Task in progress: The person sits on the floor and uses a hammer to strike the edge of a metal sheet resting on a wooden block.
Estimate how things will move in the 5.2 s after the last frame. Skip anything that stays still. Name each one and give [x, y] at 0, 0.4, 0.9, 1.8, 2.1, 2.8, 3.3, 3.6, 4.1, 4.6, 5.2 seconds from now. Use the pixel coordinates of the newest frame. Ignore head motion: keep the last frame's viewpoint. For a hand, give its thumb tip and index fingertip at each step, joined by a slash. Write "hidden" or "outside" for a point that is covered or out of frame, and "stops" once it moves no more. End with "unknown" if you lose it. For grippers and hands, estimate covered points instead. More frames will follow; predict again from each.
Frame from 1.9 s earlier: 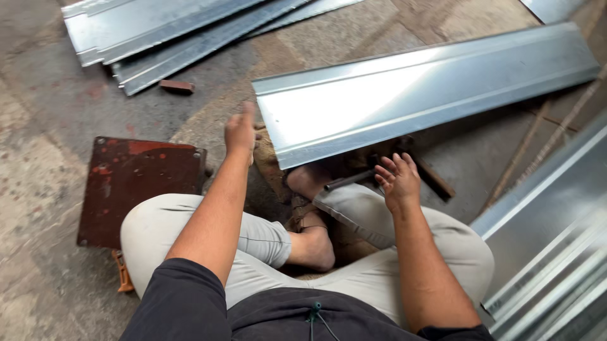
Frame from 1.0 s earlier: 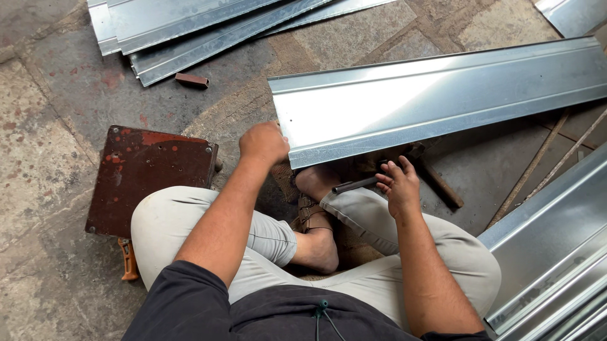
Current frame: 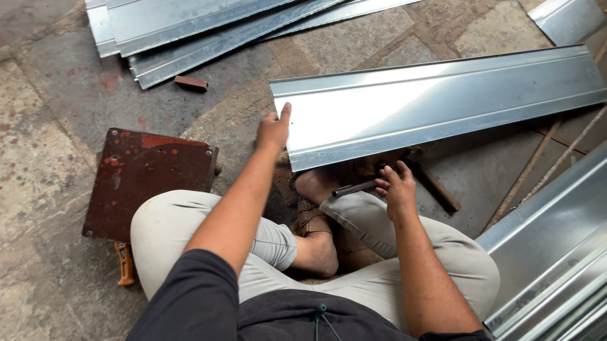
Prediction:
long galvanized metal sheet: [436, 104] [437, 92] [450, 79] [433, 50] [435, 47] [433, 46] [440, 41] [440, 46] [437, 45] [439, 41] [442, 52]
ball-peen hammer with metal handle: [364, 186] [364, 186] [364, 186] [364, 186] [364, 186] [387, 170] [418, 153] [471, 131] [365, 114] [340, 152] [358, 152]
left hand: [289, 107]/[283, 120] [299, 95]/[281, 100] [297, 95]/[284, 102] [308, 84]/[292, 96] [307, 82]/[297, 97] [307, 83]/[300, 102] [315, 86]/[310, 109] [312, 88]/[311, 109] stops
right hand: [388, 167]/[399, 161] [424, 140]/[420, 147] [421, 118]/[425, 112] [415, 121]/[418, 115] [400, 144]/[401, 146] [385, 167]/[386, 167] [419, 161]/[441, 131] [492, 137]/[494, 130] [371, 133]/[381, 105] [351, 164]/[353, 145] [365, 165]/[369, 150]

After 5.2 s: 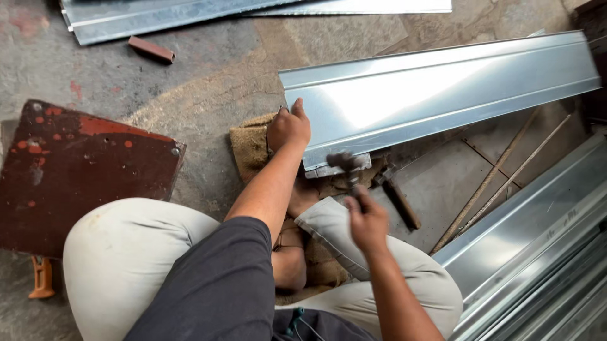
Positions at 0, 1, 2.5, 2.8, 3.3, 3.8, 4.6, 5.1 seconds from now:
ball-peen hammer with metal handle: [357, 189] [539, 275] [427, 176] [557, 287] [566, 257] [493, 180] [487, 283] [456, 202]
right hand: [356, 198]/[361, 182] [446, 231]/[450, 213] [414, 181]/[422, 166] [497, 268]/[486, 240] [562, 280]/[554, 239] [465, 201]/[465, 192] [445, 253]/[449, 235] [420, 223]/[423, 199]

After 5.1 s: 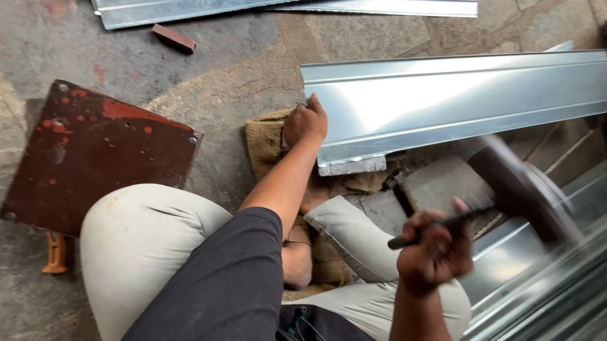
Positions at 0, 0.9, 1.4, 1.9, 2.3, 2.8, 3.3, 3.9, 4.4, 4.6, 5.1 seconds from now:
long galvanized metal sheet: [460, 99] [455, 102] [455, 99] [453, 98] [454, 97] [454, 99] [453, 97] [450, 100] [445, 99] stops
ball-peen hammer with metal handle: [479, 214] [443, 203] [408, 182] [369, 185] [444, 239] [548, 275] [571, 252] [563, 261] [501, 192] [443, 201] [524, 242]
left hand: [313, 96]/[312, 122] [307, 98]/[305, 121] [305, 94]/[304, 119] [303, 95]/[300, 118] [303, 95]/[301, 120] [302, 94]/[300, 117] [301, 93]/[299, 115] [300, 93]/[298, 116] [297, 94]/[295, 116] stops
right hand: [434, 233]/[439, 209] [430, 225]/[436, 206] [398, 202]/[409, 187] [368, 201]/[382, 183] [416, 234]/[409, 220] [484, 260]/[488, 235] [511, 262]/[529, 232] [496, 259]/[500, 232] [475, 225]/[484, 205] [412, 208]/[415, 201] [471, 241]/[475, 220]

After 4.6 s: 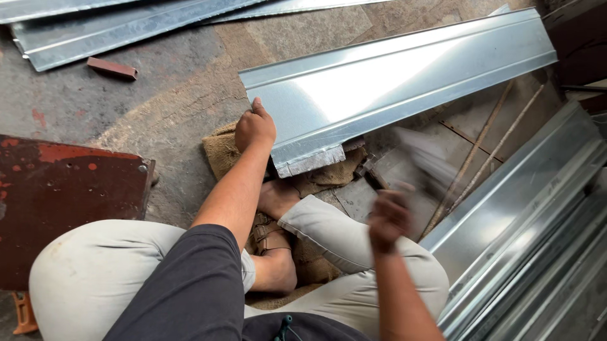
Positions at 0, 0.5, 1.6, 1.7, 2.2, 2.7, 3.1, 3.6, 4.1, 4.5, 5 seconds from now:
long galvanized metal sheet: [399, 81] [397, 83] [357, 99] [359, 104] [365, 100] [374, 89] [373, 90] [367, 84] [367, 86] [367, 88] [369, 90]
ball-peen hammer with metal handle: [410, 182] [486, 210] [366, 207] [364, 208] [379, 206] [429, 211] [537, 265] [507, 214] [484, 176] [333, 181] [372, 177]
left hand: [257, 99]/[259, 121] [254, 99]/[257, 120] [197, 98]/[185, 113] [193, 103]/[179, 116] [220, 104]/[195, 115] [217, 107]/[195, 120] [221, 112]/[196, 126] [216, 110]/[194, 123] [213, 112]/[191, 126] stops
right hand: [383, 194]/[384, 187] [439, 217]/[440, 196] [366, 198]/[360, 205] [365, 198]/[359, 205] [366, 212]/[369, 211] [395, 221]/[403, 215] [408, 193]/[419, 186] [393, 191]/[399, 189] [408, 188]/[416, 184] [337, 194]/[342, 185] [365, 182]/[373, 173]

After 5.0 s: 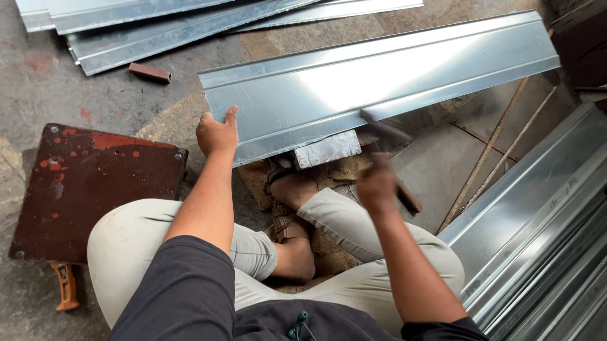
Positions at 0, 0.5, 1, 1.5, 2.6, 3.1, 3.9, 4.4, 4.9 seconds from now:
ball-peen hammer with metal handle: [381, 153] [516, 197] [549, 168] [523, 126] [331, 161] [329, 165] [376, 132] [351, 149] [348, 164]
right hand: [375, 159]/[382, 150] [418, 156]/[426, 153] [454, 148]/[459, 152] [456, 141]/[462, 140] [332, 161]/[335, 155] [332, 168]/[331, 166] [372, 153]/[366, 144] [351, 155]/[350, 152] [345, 161]/[346, 162]

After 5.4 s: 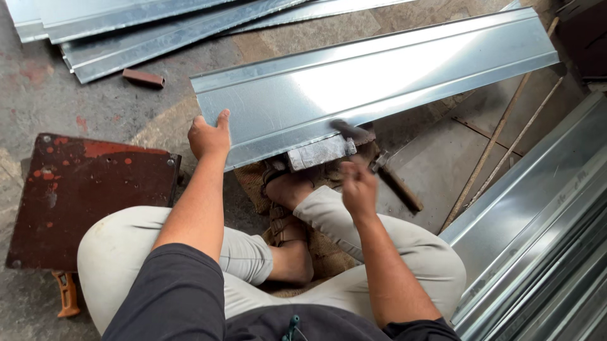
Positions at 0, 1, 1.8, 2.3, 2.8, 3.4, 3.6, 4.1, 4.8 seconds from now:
long galvanized metal sheet: [373, 82] [374, 86] [371, 92] [371, 95] [367, 85] [323, 109] [322, 110] [317, 125] [310, 186]
ball-peen hammer with metal handle: [355, 159] [454, 184] [373, 149] [352, 155] [366, 159] [385, 187] [383, 187] [378, 197] [405, 260]
left hand: [228, 113]/[208, 128] [225, 116]/[207, 129] [222, 117]/[203, 130] [219, 115]/[202, 127] [220, 113]/[200, 126] [168, 110]/[146, 124] [170, 113]/[146, 124] [179, 141]/[134, 129] [222, 222]/[196, 174]
right hand: [357, 162]/[356, 157] [415, 187]/[411, 164] [370, 154]/[367, 155] [355, 159]/[357, 152] [365, 162]/[359, 164] [386, 177]/[382, 185] [384, 177]/[379, 185] [380, 184]/[378, 192] [406, 248]/[401, 252]

